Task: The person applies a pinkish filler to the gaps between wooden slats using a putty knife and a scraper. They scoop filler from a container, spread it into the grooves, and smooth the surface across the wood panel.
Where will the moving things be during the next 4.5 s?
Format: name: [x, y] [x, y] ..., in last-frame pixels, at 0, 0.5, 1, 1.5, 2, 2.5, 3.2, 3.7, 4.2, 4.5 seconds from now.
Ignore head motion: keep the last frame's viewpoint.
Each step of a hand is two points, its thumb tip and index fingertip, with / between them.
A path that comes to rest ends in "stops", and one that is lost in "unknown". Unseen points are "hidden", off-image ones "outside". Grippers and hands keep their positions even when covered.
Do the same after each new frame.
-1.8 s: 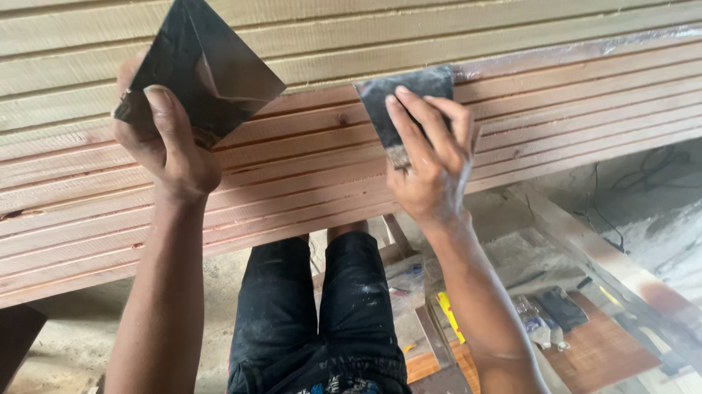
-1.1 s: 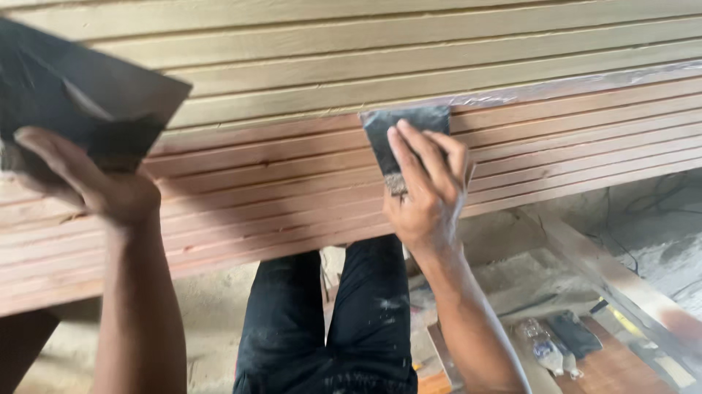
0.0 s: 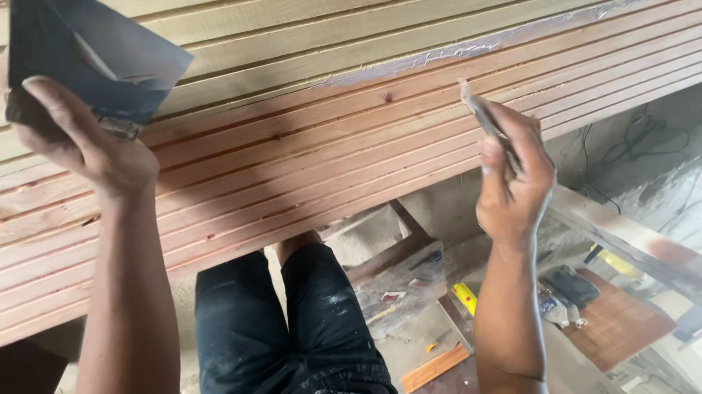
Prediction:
wide metal scraper: [88, 68] [348, 237] [243, 199] [255, 235] [284, 220] [309, 256] [265, 273] [252, 286] [145, 202] [146, 199]
small metal putty knife: [488, 123] [433, 287] [505, 149] [473, 79] [416, 273] [389, 241] [323, 335] [349, 296] [357, 133] [356, 128]
left hand: [65, 97]/[2, 57] [305, 234]/[332, 187] [194, 210]/[211, 180] [209, 222]/[230, 210] [236, 219]/[259, 193] [283, 251]/[274, 262] [224, 273]/[246, 254] [235, 273]/[257, 267] [107, 208]/[136, 216] [119, 208]/[143, 211]
right hand: [480, 137]/[483, 104] [439, 304]/[431, 256] [494, 156]/[499, 123] [474, 90]/[476, 65] [411, 264]/[406, 236] [390, 263]/[357, 255] [334, 375]/[318, 350] [351, 327]/[323, 314] [353, 144]/[335, 126] [349, 139]/[332, 113]

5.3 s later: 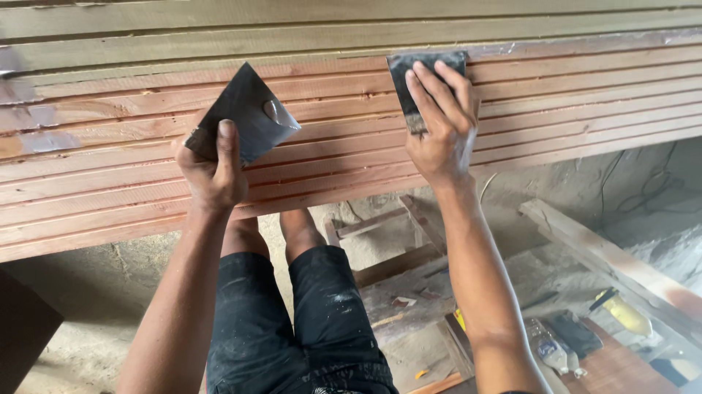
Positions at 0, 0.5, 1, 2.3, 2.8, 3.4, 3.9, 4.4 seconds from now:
wide metal scraper: [244, 116] [243, 115] [246, 115] [243, 115] [215, 194] [190, 252] [110, 231] [72, 213]
small metal putty knife: [426, 83] [405, 83] [398, 84] [387, 121] [388, 126] [246, 256] [194, 261] [217, 167]
left hand: [226, 119]/[236, 144] [227, 121]/[238, 142] [227, 121]/[237, 145] [223, 120]/[233, 150] [191, 194]/[212, 189] [164, 248]/[191, 243] [82, 231]/[112, 219] [44, 222]/[66, 234]
right hand: [410, 98]/[409, 67] [403, 103]/[392, 75] [385, 103]/[376, 77] [386, 146]/[370, 114] [386, 143]/[371, 117] [252, 284]/[230, 263] [219, 281]/[171, 257] [223, 189]/[197, 159]

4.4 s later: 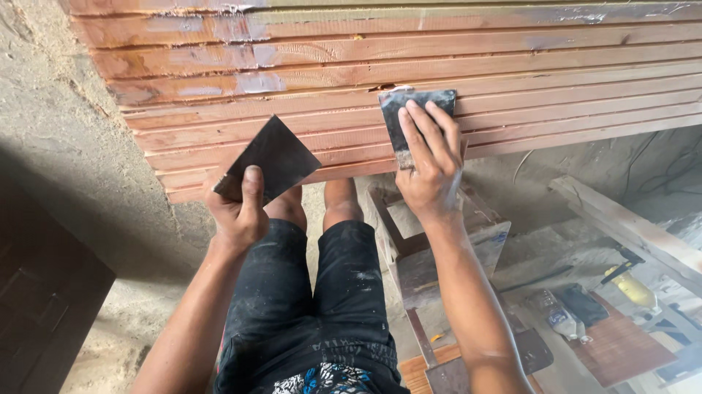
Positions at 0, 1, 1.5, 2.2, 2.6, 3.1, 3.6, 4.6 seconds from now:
wide metal scraper: [272, 162] [274, 159] [272, 152] [357, 163] [350, 151] [257, 64] [274, 79] [276, 79]
small metal putty knife: [417, 120] [395, 117] [397, 129] [413, 189] [409, 169] [402, 116] [392, 128] [437, 104]
left hand: [255, 169]/[261, 182] [266, 158]/[271, 155] [258, 149]/[266, 168] [335, 161]/[349, 129] [342, 142]/[348, 130] [239, 78]/[236, 50] [265, 91]/[258, 62] [267, 88]/[262, 57]
right hand: [412, 143]/[404, 112] [398, 150]/[385, 111] [396, 148]/[381, 113] [411, 224]/[410, 194] [418, 197]/[398, 164] [398, 140]/[385, 108] [388, 144]/[375, 112] [453, 111]/[432, 88]

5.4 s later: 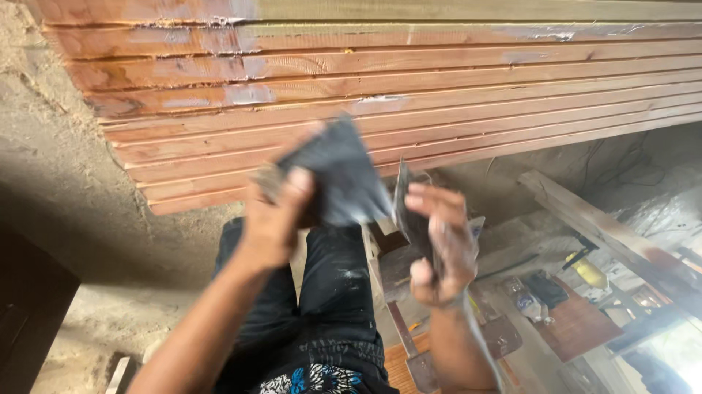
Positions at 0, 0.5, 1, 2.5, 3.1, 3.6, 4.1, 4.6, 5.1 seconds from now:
wide metal scraper: [335, 175] [377, 183] [411, 261] [527, 250] [470, 251] [457, 243] [439, 204] [420, 232] [363, 195]
small metal putty knife: [412, 217] [463, 216] [460, 232] [582, 301] [587, 229] [530, 234] [501, 243] [467, 220] [514, 209]
left hand: [304, 174]/[319, 135] [360, 172]/[373, 178] [408, 245]/[418, 225] [521, 256]/[519, 219] [468, 243]/[457, 241] [462, 240]/[462, 211] [437, 202]/[433, 192] [414, 200]/[449, 216] [352, 185]/[359, 178]
right hand: [416, 265]/[420, 219] [460, 224]/[460, 204] [439, 222]/[465, 199] [567, 327]/[598, 322] [605, 227]/[610, 197] [505, 229]/[537, 207] [488, 241]/[511, 218] [462, 205]/[478, 191] [509, 214]/[516, 191]

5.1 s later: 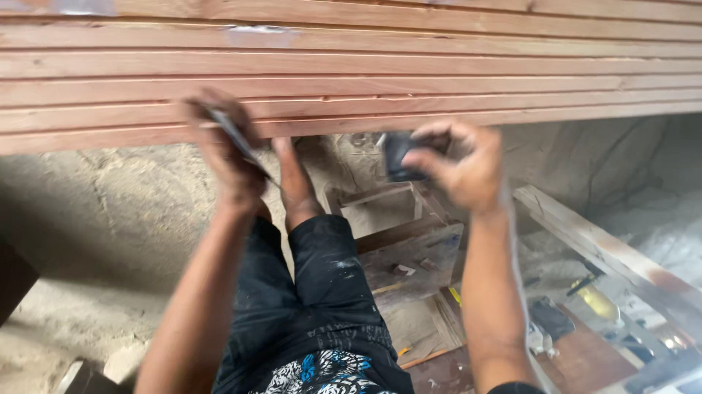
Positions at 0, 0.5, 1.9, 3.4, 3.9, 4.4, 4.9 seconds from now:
wide metal scraper: [239, 140] [238, 113] [237, 107] [243, 112] [231, 121] [585, 347] outside
small metal putty knife: [408, 155] [470, 64] [460, 66] [495, 74] [551, 103] outside outside
left hand: [211, 119]/[240, 123] [229, 107]/[189, 62] [235, 103]/[163, 43] [245, 99]/[199, 66] [207, 95]/[211, 69] [606, 357]/[543, 340] outside
right hand: [399, 160]/[412, 133] [481, 77]/[459, 46] [452, 89]/[445, 57] [487, 93]/[483, 63] [542, 119]/[553, 86] outside outside

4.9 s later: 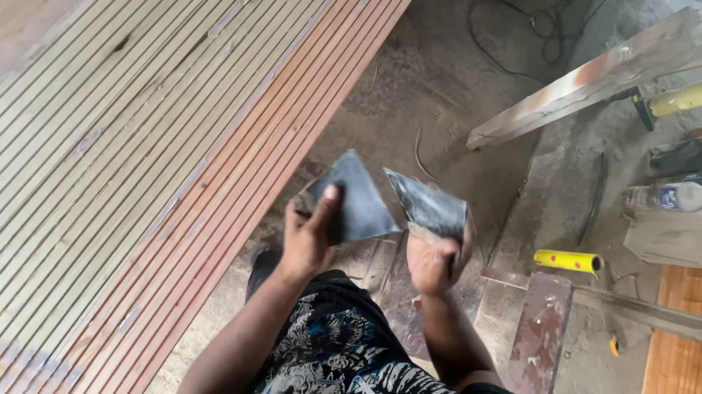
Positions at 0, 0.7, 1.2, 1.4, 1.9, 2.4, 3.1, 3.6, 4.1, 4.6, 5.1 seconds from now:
wide metal scraper: [351, 202] [426, 40] outside outside outside outside outside outside outside outside outside
small metal putty knife: [430, 208] [470, 93] [523, 26] outside outside outside outside outside outside outside outside
left hand: [330, 186]/[340, 185] [430, 26]/[431, 42] outside outside outside outside outside outside outside outside outside
right hand: [446, 245]/[460, 201] [483, 82]/[485, 81] [509, 13]/[529, 11] outside outside outside outside outside outside outside outside

